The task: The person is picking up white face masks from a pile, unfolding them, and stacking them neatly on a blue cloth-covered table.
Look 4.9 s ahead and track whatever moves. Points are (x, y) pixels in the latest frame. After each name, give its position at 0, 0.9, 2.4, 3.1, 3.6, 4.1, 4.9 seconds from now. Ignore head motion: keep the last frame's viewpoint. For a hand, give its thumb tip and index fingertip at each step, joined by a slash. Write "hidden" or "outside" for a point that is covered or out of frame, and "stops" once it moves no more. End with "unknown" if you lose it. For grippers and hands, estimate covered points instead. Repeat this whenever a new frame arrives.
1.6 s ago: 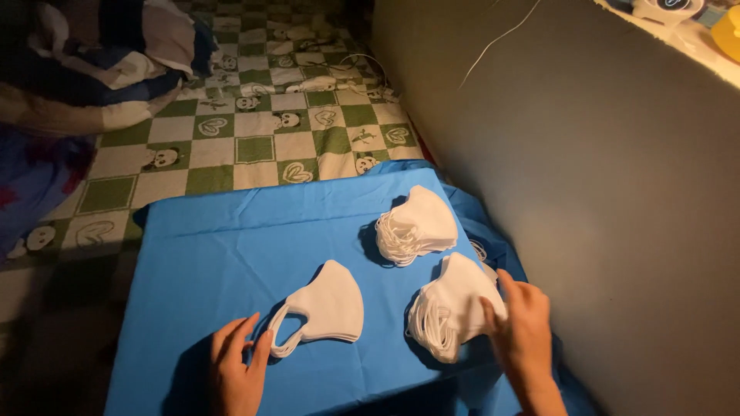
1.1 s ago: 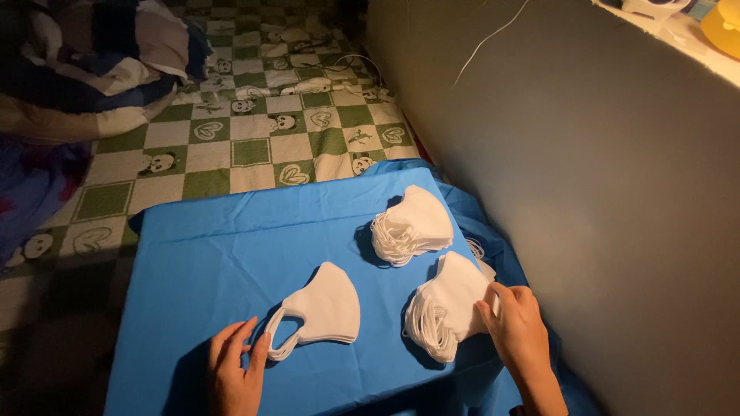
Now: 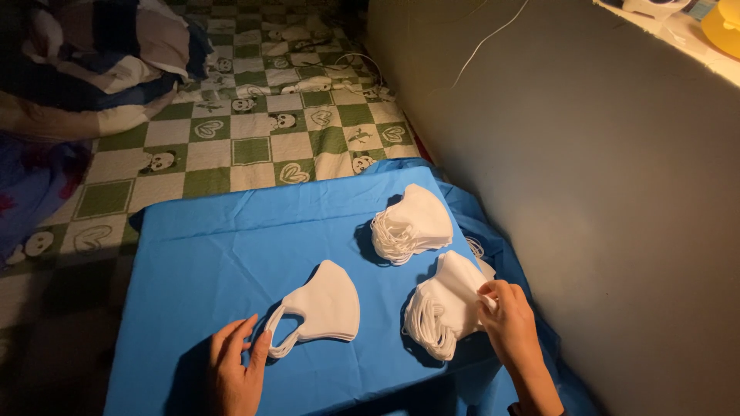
white face mask: (459, 290) (386, 326) (324, 305) stops
left hand: (267, 336)/(257, 317) (357, 353)/(356, 335) (274, 329)/(278, 309) (274, 341)/(263, 322) (273, 341)/(263, 323) stops
right hand: (482, 308)/(480, 295) (427, 337)/(409, 323) (357, 308)/(351, 294) (472, 307)/(486, 271) (469, 312)/(485, 286) (469, 310)/(492, 292) (494, 311)/(490, 303)

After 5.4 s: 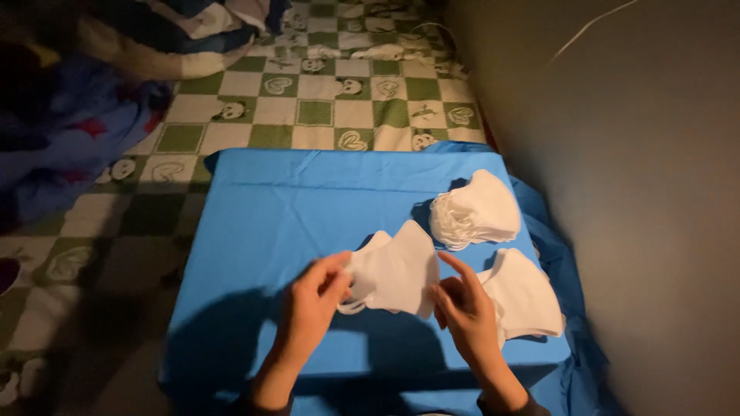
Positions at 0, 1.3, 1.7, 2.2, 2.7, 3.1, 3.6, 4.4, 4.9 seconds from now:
white face mask: (400, 272) (379, 270) (379, 270) (379, 270) (379, 270) (379, 270) (379, 270) hidden hidden
white face mask: (520, 295) (520, 295) (523, 286) (520, 286) (520, 284) (525, 286) (518, 290) (378, 272) (371, 273)
left hand: (344, 278)/(349, 258) (314, 287)/(308, 268) (315, 294)/(312, 277) (317, 295)/(314, 278) (318, 296)/(314, 277) (317, 295)/(312, 277) (326, 286)/(326, 267) (330, 271)/(336, 253) (328, 279)/(329, 258)
right hand: (436, 287)/(437, 255) (501, 289)/(514, 259) (521, 309)/(542, 298) (521, 309)/(544, 288) (526, 306)/(535, 293) (532, 314)/(544, 274) (548, 310)/(538, 289) (414, 285)/(409, 264) (409, 286)/(400, 264)

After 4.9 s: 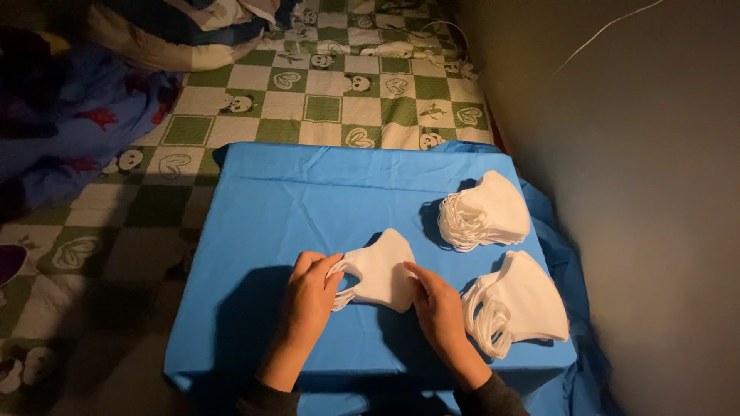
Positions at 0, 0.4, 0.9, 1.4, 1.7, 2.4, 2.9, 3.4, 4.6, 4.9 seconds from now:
white face mask: (527, 297) (527, 297) (527, 297) (529, 289) (527, 289) (531, 294) (545, 296) (439, 307) (381, 269) (382, 270)
left hand: (336, 276)/(338, 255) (333, 283)/(338, 262) (327, 296)/(321, 274) (328, 298)/(324, 278) (328, 298)/(323, 278) (328, 299)/(322, 278) (325, 294)/(322, 277) (394, 317)/(394, 295) (328, 265)/(334, 251) (335, 269)/(338, 253)
right hand: (417, 285)/(409, 264) (411, 287)/(405, 269) (535, 304)/(554, 273) (528, 312)/(547, 302) (528, 314)/(552, 295) (548, 305)/(559, 284) (574, 322)/(569, 323) (473, 321)/(464, 324) (416, 278)/(412, 257) (417, 278)/(412, 259)

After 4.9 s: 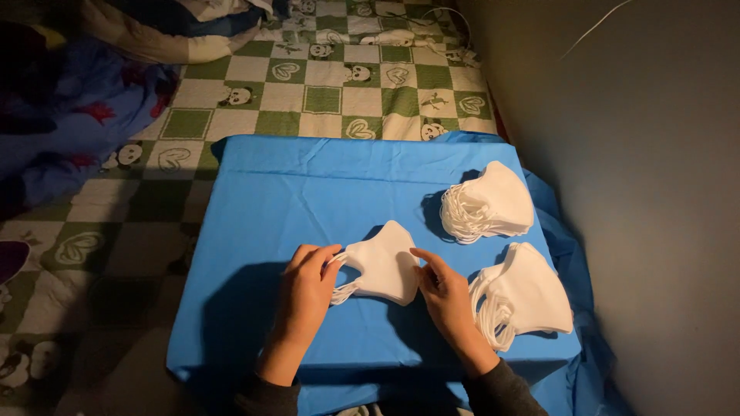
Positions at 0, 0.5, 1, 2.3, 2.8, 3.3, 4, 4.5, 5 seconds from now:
white face mask: (383, 265) (382, 264) (396, 256) (396, 256) (396, 256) (396, 256) hidden hidden hidden
white face mask: (531, 289) (531, 289) (531, 289) (525, 284) (531, 289) (430, 277) (383, 264) (395, 250) (394, 253)
left hand: (336, 263)/(338, 246) (329, 274)/(336, 257) (329, 293)/(319, 267) (328, 295)/(321, 272) (335, 294)/(330, 273) (385, 288)/(388, 255) (338, 259)/(341, 241) (405, 274)/(407, 265) (395, 263)/(386, 256)
right hand: (419, 271)/(413, 252) (416, 273)/(408, 258) (542, 307)/(541, 288) (540, 309)/(558, 285) (557, 304)/(563, 291) (469, 288)/(464, 288) (417, 272)/(416, 248) (423, 278)/(435, 247) (417, 283)/(421, 253)

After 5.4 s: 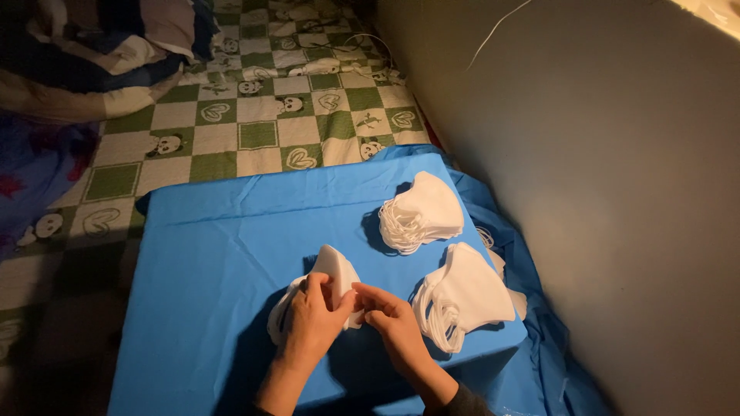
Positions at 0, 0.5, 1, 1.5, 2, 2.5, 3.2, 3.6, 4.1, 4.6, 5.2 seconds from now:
white face mask: (339, 278) (333, 286) (335, 286) (337, 286) (334, 283) (324, 294) (330, 291) stops
left hand: (351, 295)/(330, 284) (338, 293)/(328, 294) (344, 293)/(331, 290) (350, 294)/(332, 285) (338, 303)/(338, 280) (277, 320)/(277, 294) (270, 314)/(258, 291) (270, 314)/(259, 291) (269, 313)/(259, 291) (269, 313)/(258, 290) (268, 313)/(252, 290)
right hand: (370, 317)/(350, 286) (370, 315)/(354, 285) (378, 310)/(376, 277) (376, 311)/(376, 278) (361, 316)/(350, 290) (358, 314)/(350, 288) (486, 300)/(500, 267) (479, 302)/(498, 293) (479, 303)/(494, 279) (482, 299)/(494, 268) (481, 301)/(498, 264)

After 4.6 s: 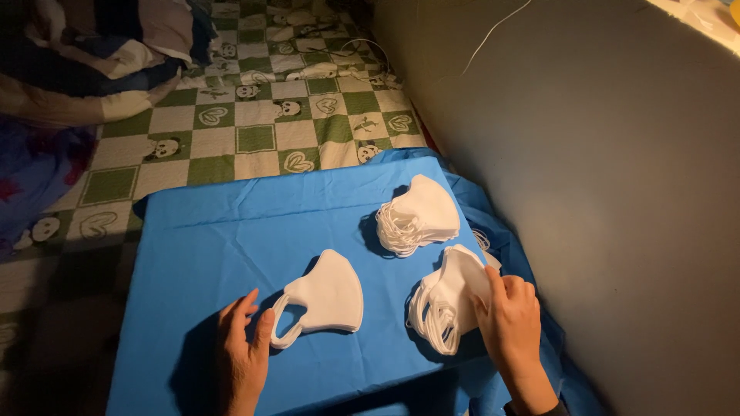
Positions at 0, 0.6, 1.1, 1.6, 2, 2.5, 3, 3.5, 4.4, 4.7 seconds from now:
white face mask: (461, 285) (460, 284) (461, 282) (418, 313) (322, 301) (300, 301) (310, 292) stops
white face mask: hidden hidden hidden (457, 287) (457, 287) (457, 287) (457, 287) (461, 286) (437, 303) (347, 306)
left hand: (267, 314)/(257, 292) (266, 314)/(250, 291) (253, 315)/(237, 292) (374, 342)/(349, 279) (281, 304)/(282, 286) (278, 316)/(275, 292) (280, 314)/(261, 290) (252, 331)/(246, 311) (268, 333)/(276, 318) (333, 331)/(317, 289)
right hand: (478, 300)/(490, 269) (477, 302)/(493, 265) (482, 301)/(487, 272) (465, 312)/(462, 302) (381, 295)/(376, 267) (354, 291)/(344, 272) (369, 310)/(360, 282) (482, 302)/(501, 277) (480, 317)/(477, 313) (400, 313)/(398, 311)

